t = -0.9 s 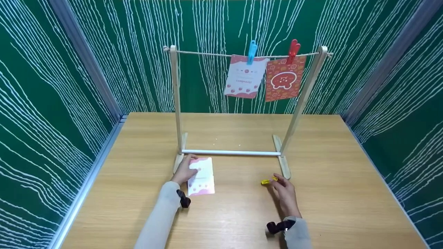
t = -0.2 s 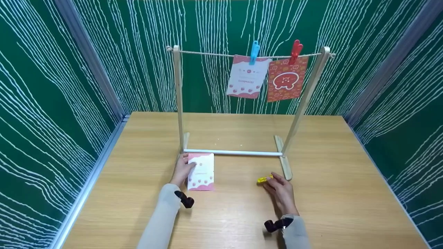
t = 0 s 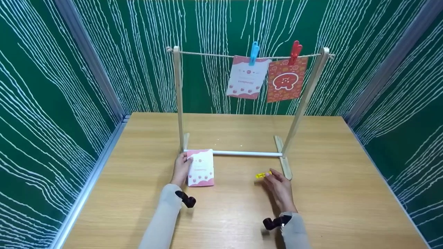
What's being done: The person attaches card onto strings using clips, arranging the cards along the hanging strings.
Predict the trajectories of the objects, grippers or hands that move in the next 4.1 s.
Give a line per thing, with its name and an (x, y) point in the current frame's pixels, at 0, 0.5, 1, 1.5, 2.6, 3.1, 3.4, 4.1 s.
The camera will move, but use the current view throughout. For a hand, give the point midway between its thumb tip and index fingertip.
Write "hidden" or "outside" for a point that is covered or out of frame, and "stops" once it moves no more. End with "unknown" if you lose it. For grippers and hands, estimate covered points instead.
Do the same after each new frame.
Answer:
pink and white strawberry card: (201, 167) (201, 152) (205, 127) (209, 104) (212, 81) (211, 78) (210, 79) (209, 81)
yellow clothespin: (264, 175) (256, 160) (245, 136) (241, 102) (225, 51) (218, 51) (216, 55) (212, 58)
left hand: (200, 154) (200, 140) (203, 115) (206, 90) (208, 65) (206, 61) (206, 62) (207, 64)
right hand: (277, 171) (268, 157) (258, 132) (254, 98) (239, 44) (232, 43) (228, 45) (221, 48)

